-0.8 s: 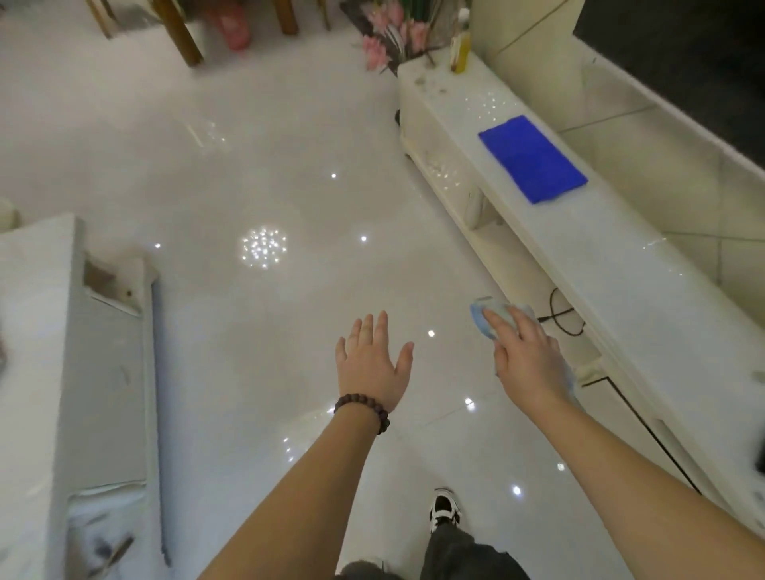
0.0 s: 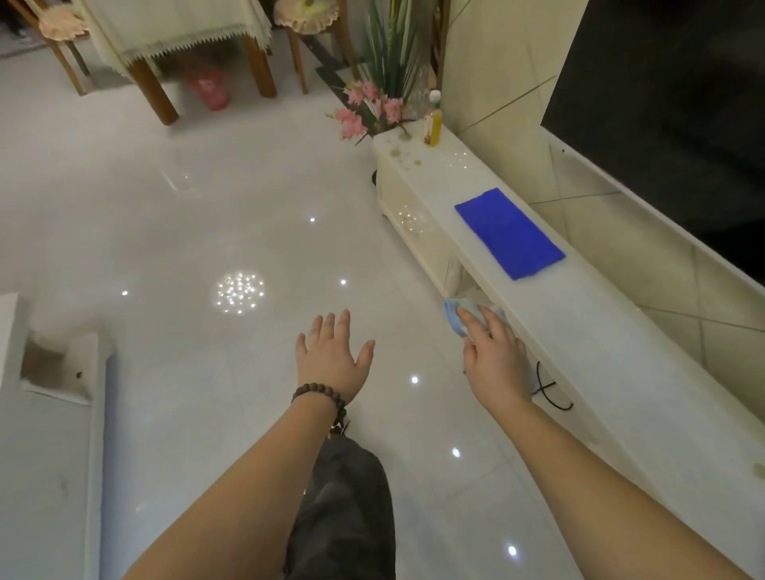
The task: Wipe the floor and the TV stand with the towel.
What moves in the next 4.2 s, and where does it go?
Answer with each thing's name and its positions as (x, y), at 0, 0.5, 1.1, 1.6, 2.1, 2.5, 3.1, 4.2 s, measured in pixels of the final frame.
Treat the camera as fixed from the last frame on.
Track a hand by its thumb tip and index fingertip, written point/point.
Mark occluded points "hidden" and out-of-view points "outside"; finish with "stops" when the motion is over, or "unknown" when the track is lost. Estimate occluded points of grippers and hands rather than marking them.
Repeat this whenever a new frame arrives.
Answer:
light blue-gray towel: (475, 321) (423, 200) (448, 149) (452, 110) (441, 88) (444, 107) (450, 155) (453, 173)
left hand: (368, 336)/(342, 306) (336, 186)/(326, 169) (387, 128)/(385, 115) (422, 93)/(423, 83) (441, 87)/(447, 92) (447, 101)/(451, 108) (443, 141)/(440, 149) (449, 169)/(457, 159)
right hand: (470, 339)/(463, 306) (414, 212)/(421, 188) (435, 157)/(444, 140) (443, 112)/(453, 101) (441, 75)/(454, 78) (453, 97)/(454, 103) (476, 156)/(470, 160) (451, 176)/(466, 172)

